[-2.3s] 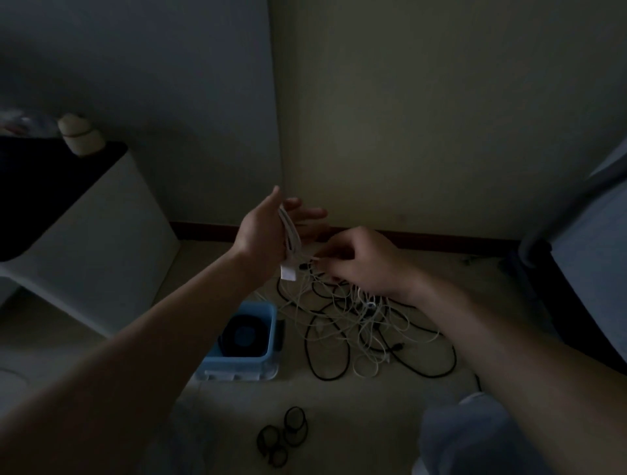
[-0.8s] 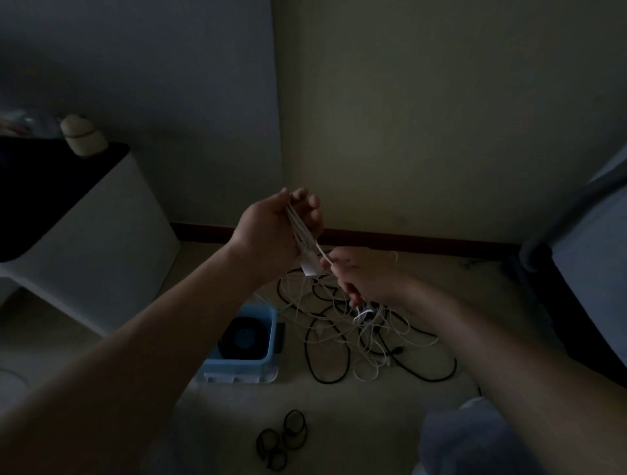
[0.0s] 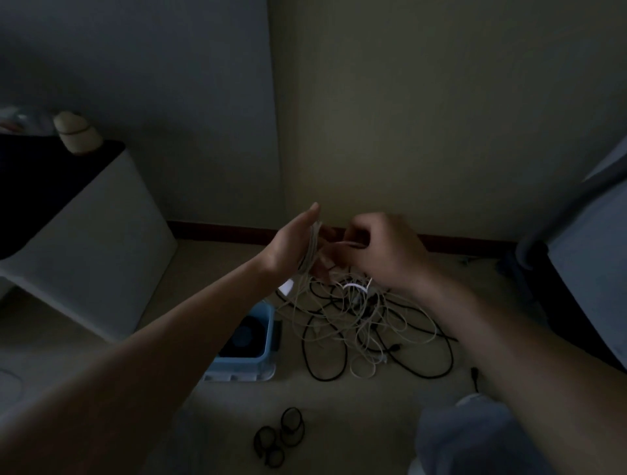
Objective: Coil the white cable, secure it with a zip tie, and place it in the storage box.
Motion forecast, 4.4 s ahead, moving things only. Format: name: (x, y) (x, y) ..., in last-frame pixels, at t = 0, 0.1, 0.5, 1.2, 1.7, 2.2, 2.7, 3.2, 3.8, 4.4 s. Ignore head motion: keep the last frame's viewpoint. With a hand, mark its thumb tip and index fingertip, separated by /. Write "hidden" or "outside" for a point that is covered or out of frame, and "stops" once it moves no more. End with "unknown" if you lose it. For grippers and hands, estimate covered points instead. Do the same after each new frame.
white power cable: (312, 249) (317, 254) (329, 251) (296, 235) (300, 237) (320, 252) (326, 242) (294, 234) (310, 242) (334, 249)
left hand: (316, 204)/(345, 247) (325, 207)/(359, 259) (340, 230)/(343, 254) (282, 186)/(297, 198) (296, 187)/(321, 215) (338, 224)/(343, 258) (327, 205)/(322, 230) (285, 196)/(294, 200) (320, 223)/(333, 245) (337, 221)/(328, 244)
right hand: (323, 247)/(350, 253) (327, 241)/(372, 243) (343, 227)/(353, 246) (325, 262)/(315, 275) (321, 244)/(327, 257) (330, 235)/(351, 248) (352, 224)/(347, 246) (319, 274)/(315, 281) (332, 235)/(330, 243) (354, 218)/(359, 231)

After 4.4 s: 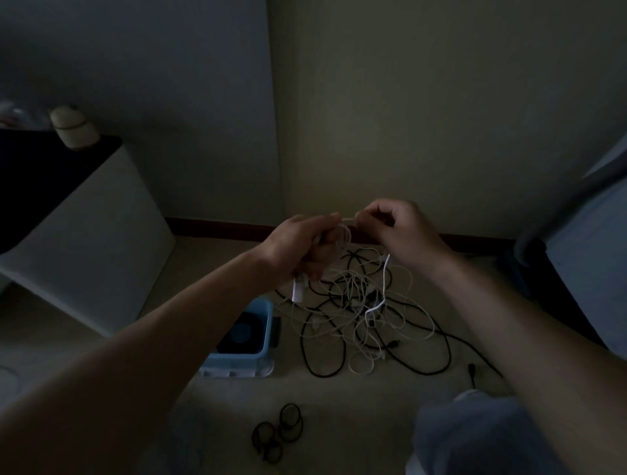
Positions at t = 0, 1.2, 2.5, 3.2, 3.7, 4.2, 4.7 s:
white power cable: (333, 245) (298, 210) (310, 220) (289, 209) (326, 240) (321, 233) (297, 229)
left hand: (337, 217)/(328, 240) (309, 207)/(317, 210) (297, 187)/(305, 199) (300, 204)/(317, 215) (336, 218)/(338, 250) (314, 193)/(320, 218) (294, 192)/(304, 198)
right hand: (353, 213)/(358, 227) (324, 250)/(328, 261) (343, 246)/(345, 267) (319, 242)/(322, 263) (344, 207)/(353, 220) (343, 232)/(345, 252) (322, 268)/(316, 278)

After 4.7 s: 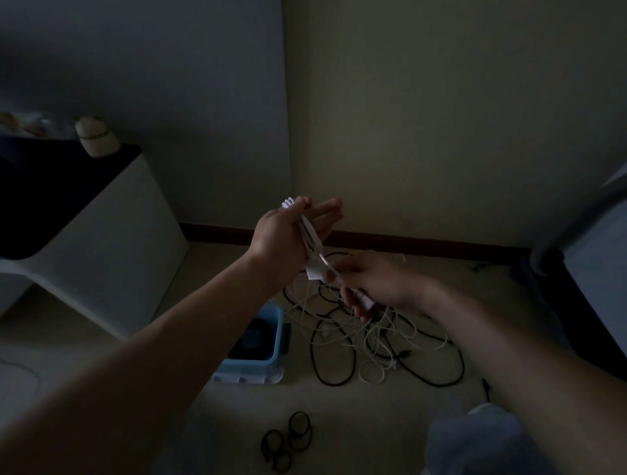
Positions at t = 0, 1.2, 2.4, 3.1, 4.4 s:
white power cable: (310, 237) (299, 279) (266, 386) (270, 364) (303, 255)
black cable tie: (300, 424) (300, 424) (295, 429) (311, 366) (335, 240)
left hand: (307, 201)/(317, 207) (298, 244)/(319, 261) (276, 384)/(279, 390) (280, 346)/(284, 354) (307, 222)/(324, 236)
right hand: (333, 276)/(328, 286) (294, 250)/(309, 268) (296, 428)/(297, 427) (307, 364)/(314, 366) (314, 246)/(335, 255)

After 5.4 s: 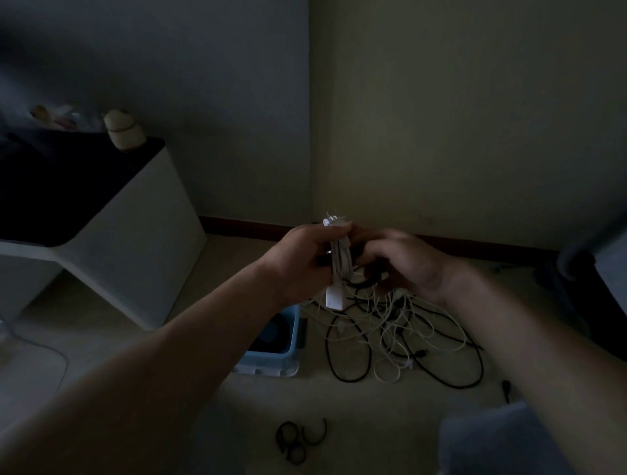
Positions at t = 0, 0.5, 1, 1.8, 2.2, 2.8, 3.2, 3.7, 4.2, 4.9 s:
black cable tie: (366, 276) (356, 255) (355, 265) (354, 276) (354, 273) (358, 275) (359, 280) (350, 282) (355, 279) (337, 277)
left hand: (347, 232)/(369, 240) (339, 227)/(361, 238) (335, 226)/(362, 236) (330, 227)/(353, 245) (331, 248)/(346, 250) (345, 259)/(354, 247) (341, 253)/(351, 253) (333, 260)/(335, 268) (335, 261)/(344, 247) (339, 272)/(327, 261)
right hand: (355, 256)/(341, 260) (317, 278)/(322, 265) (324, 250)/(324, 256) (325, 255)/(328, 264) (333, 248)/(331, 253) (342, 260)/(336, 264) (338, 256)/(334, 257) (333, 261)/(331, 264) (346, 260)/(338, 265) (343, 261)/(334, 268)

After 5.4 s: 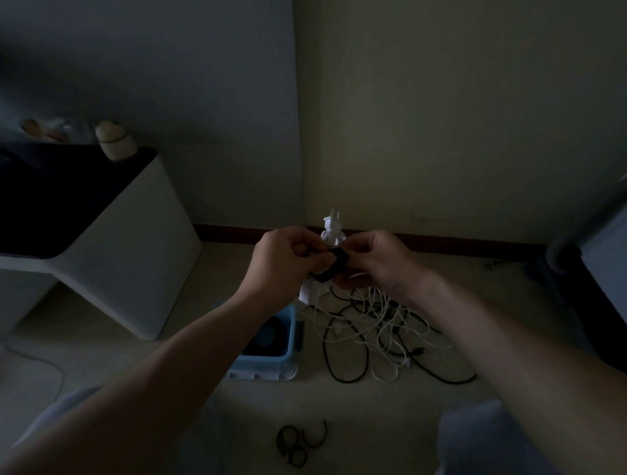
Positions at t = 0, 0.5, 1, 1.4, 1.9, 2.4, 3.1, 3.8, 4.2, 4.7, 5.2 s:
white power cable: (329, 253) (333, 252) (332, 248) (332, 247) (328, 245) (329, 241) (324, 242) (328, 245) (337, 252) (343, 249) (337, 246)
black cable tie: (332, 266) (311, 244) (298, 234) (300, 234) (300, 236) (296, 236) (311, 238) (324, 244) (334, 249) (337, 242) (335, 240)
left hand: (327, 257)/(324, 252) (331, 247)/(333, 243) (319, 245)/(331, 250) (319, 246)/(329, 245) (317, 235)/(327, 243) (314, 234)/(317, 236) (314, 235)/(296, 228) (316, 235)/(327, 243) (329, 248)/(336, 243) (332, 245)/(346, 250) (329, 241)/(342, 245)
right hand: (329, 252)/(329, 260) (334, 243)/(332, 255) (334, 242)/(329, 248) (332, 239)/(324, 244) (329, 240)/(322, 241) (329, 239)/(320, 239) (324, 243)/(314, 237) (325, 247)/(318, 241) (327, 254)/(330, 248) (335, 245)/(339, 247) (340, 244)/(343, 246)

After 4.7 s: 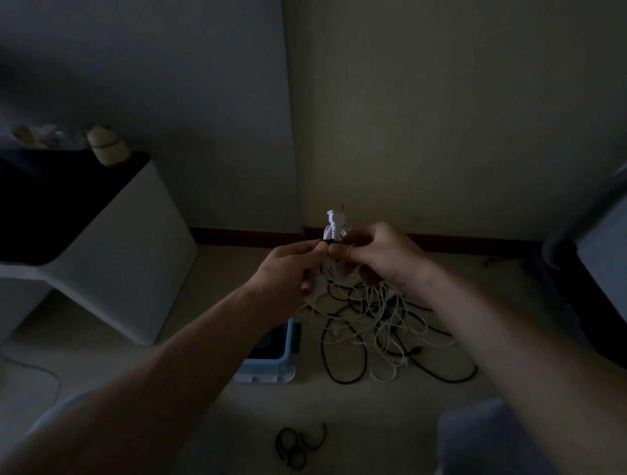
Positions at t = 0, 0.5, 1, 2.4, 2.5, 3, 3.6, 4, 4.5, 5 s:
white power cable: (334, 250) (328, 247) (324, 251) (326, 253) (325, 253) (319, 252) (301, 251) (277, 258) (239, 299) (234, 317)
black cable tie: (328, 243) (326, 241) (322, 247) (314, 247) (316, 246) (317, 247) (315, 252) (294, 256) (251, 284) (233, 300)
left hand: (323, 246)/(338, 251) (320, 242)/(333, 246) (319, 242)/(325, 242) (322, 247)/(330, 254) (322, 247)/(330, 257) (318, 242)/(323, 247) (311, 256)/(304, 256) (297, 259)/(255, 250) (252, 293)/(232, 276) (235, 298)/(219, 303)
right hand: (326, 246)/(330, 248) (331, 245)/(334, 247) (327, 249)/(331, 251) (327, 243)/(330, 254) (328, 241)/(332, 253) (324, 240)/(328, 253) (319, 243)/(315, 261) (286, 274)/(283, 260) (251, 300)/(246, 290) (246, 303)/(245, 300)

